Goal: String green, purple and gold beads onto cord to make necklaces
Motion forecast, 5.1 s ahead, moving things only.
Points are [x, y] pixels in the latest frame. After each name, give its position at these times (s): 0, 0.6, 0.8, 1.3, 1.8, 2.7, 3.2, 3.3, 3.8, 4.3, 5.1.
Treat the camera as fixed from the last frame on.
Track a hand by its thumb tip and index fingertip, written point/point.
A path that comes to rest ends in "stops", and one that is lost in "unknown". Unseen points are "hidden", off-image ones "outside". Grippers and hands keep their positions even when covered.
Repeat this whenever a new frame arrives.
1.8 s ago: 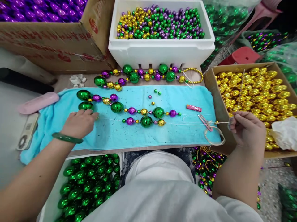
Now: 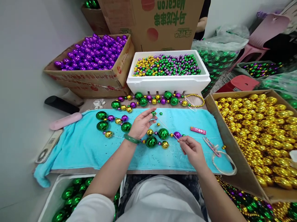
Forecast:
long beading needle: [168, 128] [172, 125] [174, 124] [162, 129] [163, 131] [167, 131] [170, 131] [167, 128] [172, 124] [167, 126] [166, 120]
small green bead: [154, 113] [181, 136] [183, 136] [173, 139] [173, 141] [175, 139] [176, 137] [177, 137] [182, 134] [178, 137] [178, 137]
medium purple bead: [124, 118] [130, 117] [133, 116] [141, 115] [146, 117] [153, 121] [161, 123] [168, 129] [178, 129] [173, 132] [173, 133]
small gold bead: [158, 125] [158, 125] [158, 125] [158, 125] [158, 125] hidden hidden hidden hidden [155, 115] [169, 126]
left hand: [154, 115]/[155, 109] [141, 116]/[141, 112] [128, 118]/[127, 114] [139, 112]/[141, 109] [142, 115]/[147, 113] [156, 125]/[154, 116] [164, 128]/[162, 118] [167, 130]/[167, 121] [162, 124]/[163, 123] [155, 113]/[158, 111] [136, 112]/[136, 108]
right hand: [179, 141]/[179, 143] [183, 139]/[182, 140] [184, 138]/[184, 140] [175, 142]/[175, 143] [176, 144]/[176, 146] [178, 142]/[177, 144] [179, 140]/[179, 142] [179, 139]/[180, 141] [184, 138]/[183, 139] [181, 140]/[180, 142] [177, 140]/[178, 141]

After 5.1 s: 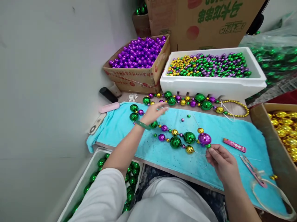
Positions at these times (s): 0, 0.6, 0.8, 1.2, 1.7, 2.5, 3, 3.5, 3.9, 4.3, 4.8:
long beading needle: [197, 125] [195, 124] [189, 126] [185, 131] [187, 131] [188, 132] [191, 133] [192, 133] [200, 137] [203, 137] [223, 138]
small green bead: [208, 146] [210, 146] [206, 147] [203, 152] [207, 151] [207, 150] [208, 149] [209, 148] [217, 154] [214, 158] [209, 164]
medium purple bead: [205, 139] [204, 139] [199, 141] [194, 144] [197, 143] [197, 143] [198, 141] [198, 141] [206, 146] [213, 156] [208, 158]
small gold bead: [200, 131] [199, 130] [193, 132] [187, 137] [190, 135] [190, 135] [192, 133] [194, 134] [201, 140] hidden hidden
large green bead: [134, 108] [141, 102] [160, 110] [172, 116] [175, 117] [179, 121] [191, 126] [196, 128] [204, 135] [219, 148] [245, 164]
left hand: [167, 110]/[167, 106] [141, 99]/[142, 96] [159, 113]/[159, 103] [167, 110]/[172, 111] [171, 113]/[174, 110] [179, 123]/[173, 115] [190, 132]/[181, 118] [194, 135]/[185, 119] [203, 142]/[192, 126] [208, 139]/[210, 138] [222, 138]/[224, 138]
right hand: [208, 148]/[208, 149] [211, 149]/[211, 150] [206, 150]/[206, 152] [203, 154]/[203, 157] [206, 153]/[206, 156] [206, 152]/[206, 155] [207, 151]/[206, 153] [207, 150]/[206, 150] [212, 152]/[209, 144] [219, 155]/[211, 150] [227, 153]/[222, 148]

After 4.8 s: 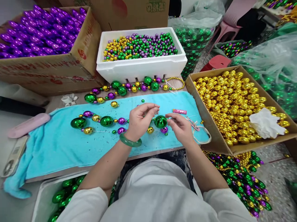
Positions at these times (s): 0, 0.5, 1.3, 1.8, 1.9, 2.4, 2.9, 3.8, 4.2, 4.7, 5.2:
unfinished bead necklace: [107, 121] [107, 121] [114, 126] [108, 125] [108, 125] [107, 126] [106, 126] [104, 123] [96, 129] [92, 129] [101, 122]
long beading needle: [159, 109] [159, 107] [194, 97] [193, 104] [188, 104] [184, 101] [187, 105] [185, 104] [173, 103] [257, 81] [156, 113]
medium purple bead: [164, 130] [164, 130] [164, 130] [164, 130] [164, 130] [164, 130] [164, 130] [164, 130] [137, 130] [131, 133] [132, 133]
large green bead: [161, 122] [160, 129] [145, 132] stops
left hand: [157, 109]/[159, 108] [162, 104]/[164, 104] [152, 136]/[153, 133] [125, 135]/[128, 135] [125, 135]/[128, 134] [152, 131]/[153, 133] [143, 130]/[145, 131] [113, 131]/[116, 131] [157, 135]/[157, 127] [155, 133]/[154, 128] [140, 107]/[142, 107]
right hand: [168, 120]/[165, 118] [160, 121]/[159, 125] [188, 109]/[184, 111] [188, 114]/[188, 116] [184, 115]/[185, 117] [182, 117]/[182, 118] [185, 116]/[185, 119] [182, 116]/[182, 118] [173, 120]/[171, 122] [230, 108]/[228, 108] [167, 119]/[166, 119]

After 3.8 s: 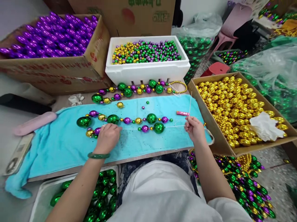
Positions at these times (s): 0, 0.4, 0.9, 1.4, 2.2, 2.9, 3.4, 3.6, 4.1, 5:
long beading needle: [190, 105] [181, 103] [259, 84] [162, 112] [154, 113] [159, 110] [150, 115] [151, 115] [154, 116] [159, 104]
medium purple bead: [145, 129] [143, 128] [137, 132] stops
small purple bead: [143, 107] [143, 107] [143, 107] [144, 106] [142, 101] [166, 120] [159, 123] [160, 124] [162, 123] [170, 117]
medium gold bead: [120, 105] [120, 105] [120, 105] [120, 105] [120, 105] [129, 104] [137, 103] [138, 104] [144, 106] [166, 112]
left hand: [119, 129]/[121, 130] [163, 135]/[162, 126] [160, 132]/[159, 127] [145, 107]/[147, 107] [141, 100]/[140, 98] [129, 102]/[130, 100] [133, 98]/[139, 100] [134, 100]/[141, 101] [143, 103]/[145, 101] [150, 101]/[153, 100]
right hand: [188, 116]/[187, 118] [181, 119]/[178, 120] [234, 108]/[232, 109] [173, 118]/[172, 119] [164, 126]/[162, 127] [167, 122]/[166, 124] [162, 126]/[161, 128] [163, 126]/[161, 129] [165, 126]/[163, 128] [172, 120]/[170, 122]

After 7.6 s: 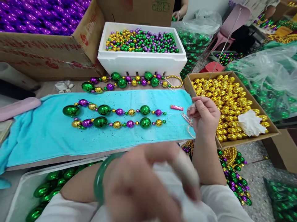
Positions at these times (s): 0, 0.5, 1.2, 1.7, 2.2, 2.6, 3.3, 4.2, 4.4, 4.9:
unfinished bead necklace: [107, 116] [106, 116] [102, 115] [104, 116] [105, 114] [105, 114] [106, 112] [109, 110] [110, 110] [119, 111]
long beading needle: [218, 59] [229, 77] [212, 92] [205, 89] [203, 88] [208, 87] [214, 97] [199, 90] [199, 83] [207, 83]
large green bead: [145, 123] [141, 122] [138, 125] stops
small green bead: [164, 121] [160, 122] [158, 123] [158, 123] [158, 123] [158, 123] [129, 120] hidden hidden [134, 115]
left hand: [177, 164]/[186, 161] [162, 123]/[163, 123] [138, 137]/[136, 119] [85, 126]/[92, 118] [98, 124]/[103, 115] [157, 126]/[158, 119] [124, 122]/[125, 122] [165, 105]/[165, 106] [166, 99]/[166, 100] [130, 102]/[130, 102]
right hand: [198, 100]/[193, 101] [216, 98]/[212, 98] [202, 110]/[204, 110] [197, 106]/[198, 106] [195, 107]/[194, 108] [199, 104]/[198, 105] [202, 108]/[201, 109] [192, 107]/[190, 108] [191, 103]/[189, 104] [197, 101]/[196, 101]

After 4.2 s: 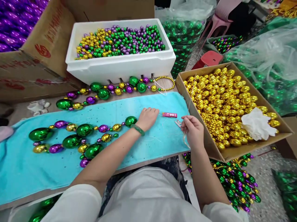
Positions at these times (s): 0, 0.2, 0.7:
unfinished bead necklace: [85, 134] [88, 133] [98, 135]
long beading needle: [191, 97] [191, 88] [201, 87]
left hand: [155, 115]/[156, 115] [157, 106]/[157, 107] [107, 123]/[111, 120]
right hand: [185, 118]/[182, 119] [183, 114]/[181, 114] [191, 109]/[190, 109]

